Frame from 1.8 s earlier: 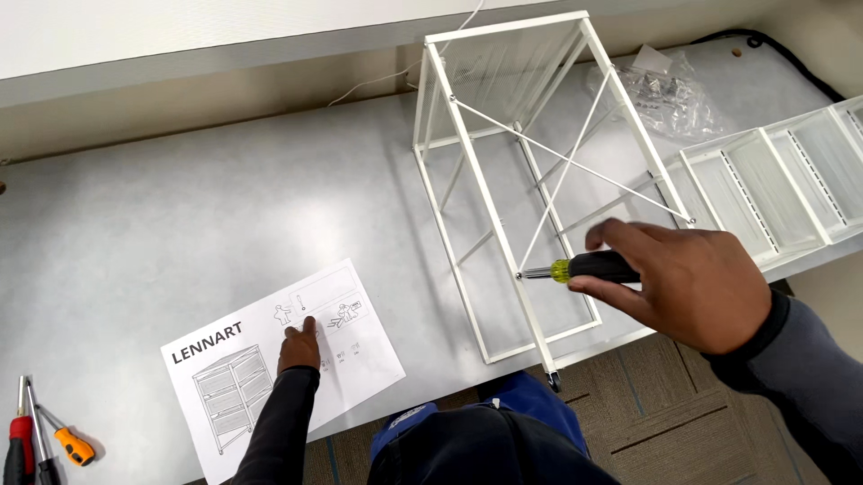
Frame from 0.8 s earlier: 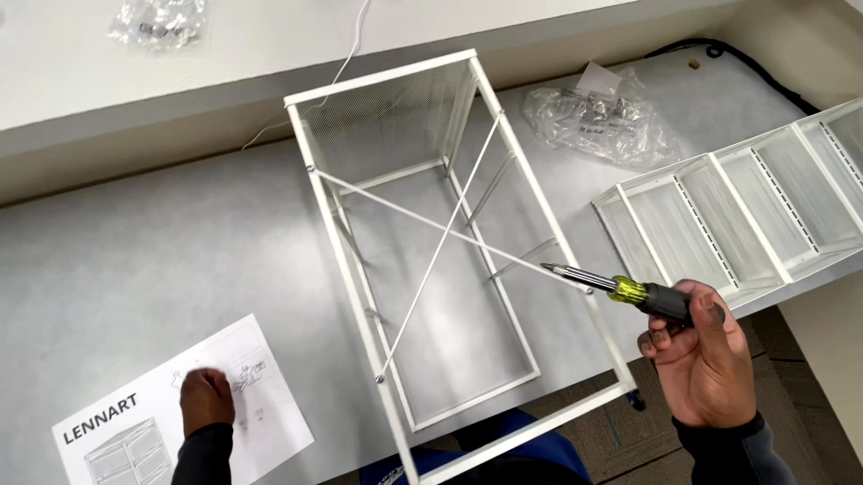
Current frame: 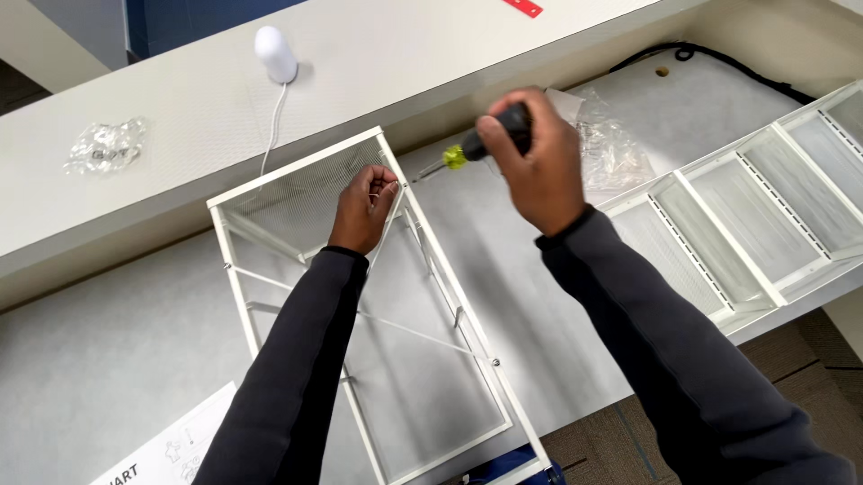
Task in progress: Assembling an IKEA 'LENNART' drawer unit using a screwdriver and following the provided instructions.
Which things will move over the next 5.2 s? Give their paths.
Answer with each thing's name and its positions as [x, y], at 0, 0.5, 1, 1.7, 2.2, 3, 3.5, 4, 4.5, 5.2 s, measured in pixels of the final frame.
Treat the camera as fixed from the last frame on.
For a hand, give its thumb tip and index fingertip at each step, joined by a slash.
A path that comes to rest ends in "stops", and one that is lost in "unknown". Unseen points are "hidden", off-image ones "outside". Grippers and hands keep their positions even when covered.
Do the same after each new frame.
black and yellow-green screwdriver: [468, 150] [441, 137] [429, 140] [408, 148] [391, 148] [395, 150] [381, 146] [380, 148] [395, 145] [397, 137]
left hand: [393, 184]/[394, 185] [400, 182]/[401, 182] [399, 186]/[400, 183] [401, 187]/[401, 183] [404, 185]/[401, 186] [399, 191]/[400, 174] [402, 188]/[401, 192] [405, 192]/[406, 196] [411, 183]/[426, 182] [411, 182]/[424, 185]
right hand: [485, 120]/[496, 121] [435, 114]/[447, 110] [420, 123]/[431, 107] [391, 133]/[399, 111] [390, 140]/[377, 123] [369, 139]/[387, 99] [389, 129]/[363, 111] [389, 124]/[360, 129] [392, 143]/[386, 116] [381, 116]/[380, 89]

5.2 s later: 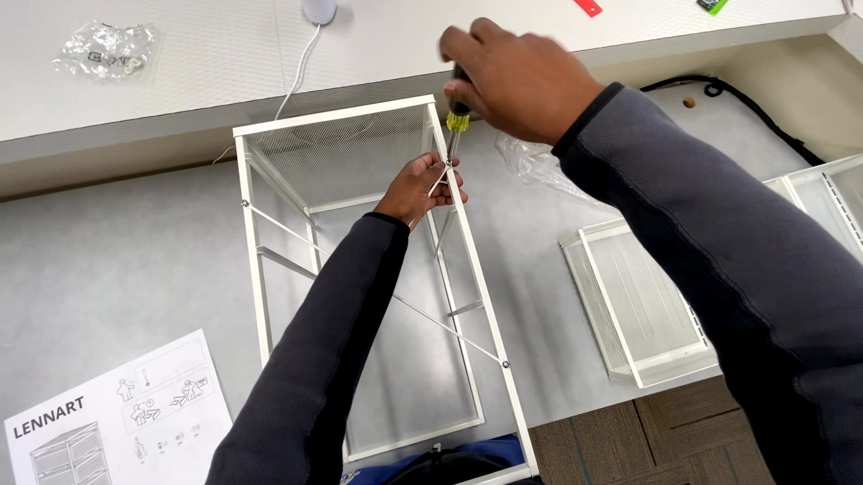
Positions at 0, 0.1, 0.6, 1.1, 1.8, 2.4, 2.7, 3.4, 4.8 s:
black and yellow-green screwdriver: [458, 110] [459, 113] [467, 115] [465, 106] [458, 114] [463, 105] [476, 114] [463, 106] [470, 114]
left hand: [446, 161]/[456, 167] [442, 166]/[452, 169] [429, 169]/[442, 162] [421, 175]/[428, 165] [414, 184]/[419, 177] [412, 180]/[419, 182] [407, 183]/[416, 187] [419, 172]/[421, 185] [418, 171]/[415, 188]
right hand: [449, 83]/[454, 54] [457, 109]/[439, 72] [457, 93]/[492, 64] [470, 106]/[475, 61] [471, 106]/[462, 81] [467, 105]/[476, 55] [465, 90]/[523, 63] [460, 94]/[466, 66] [480, 119]/[485, 75]

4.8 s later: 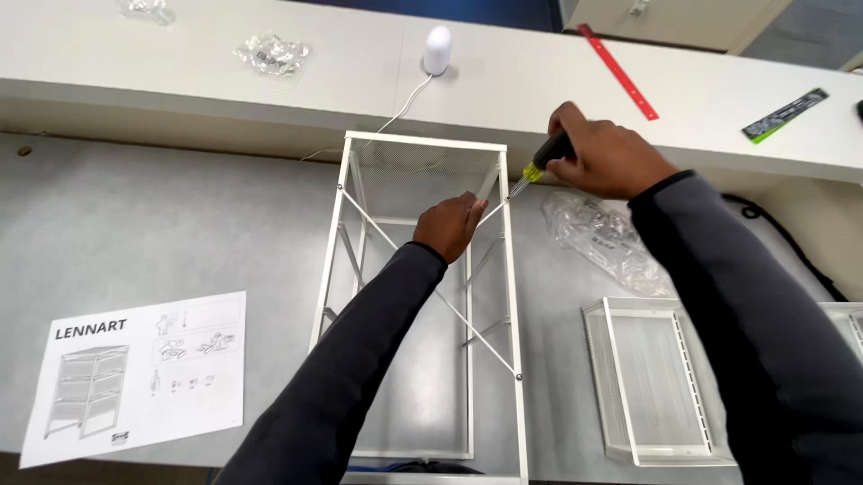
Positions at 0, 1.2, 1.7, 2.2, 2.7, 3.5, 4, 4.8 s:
black and yellow-green screwdriver: [539, 163] [535, 158] [546, 165] [566, 351] [552, 357] [549, 359] [549, 363] [557, 363]
left hand: [482, 200]/[472, 216] [506, 342]/[500, 321] [505, 339]/[498, 319] [501, 338]/[496, 314] [499, 338]/[494, 314] [499, 338]/[494, 314] [499, 338]/[494, 313] [488, 386]/[489, 367]
right hand: [547, 168]/[559, 136] [535, 149]/[567, 130] [544, 153]/[565, 143] [574, 334]/[586, 323] [553, 339]/[566, 330] [550, 341]/[566, 333] [551, 347]/[565, 338] [573, 355]/[578, 329]

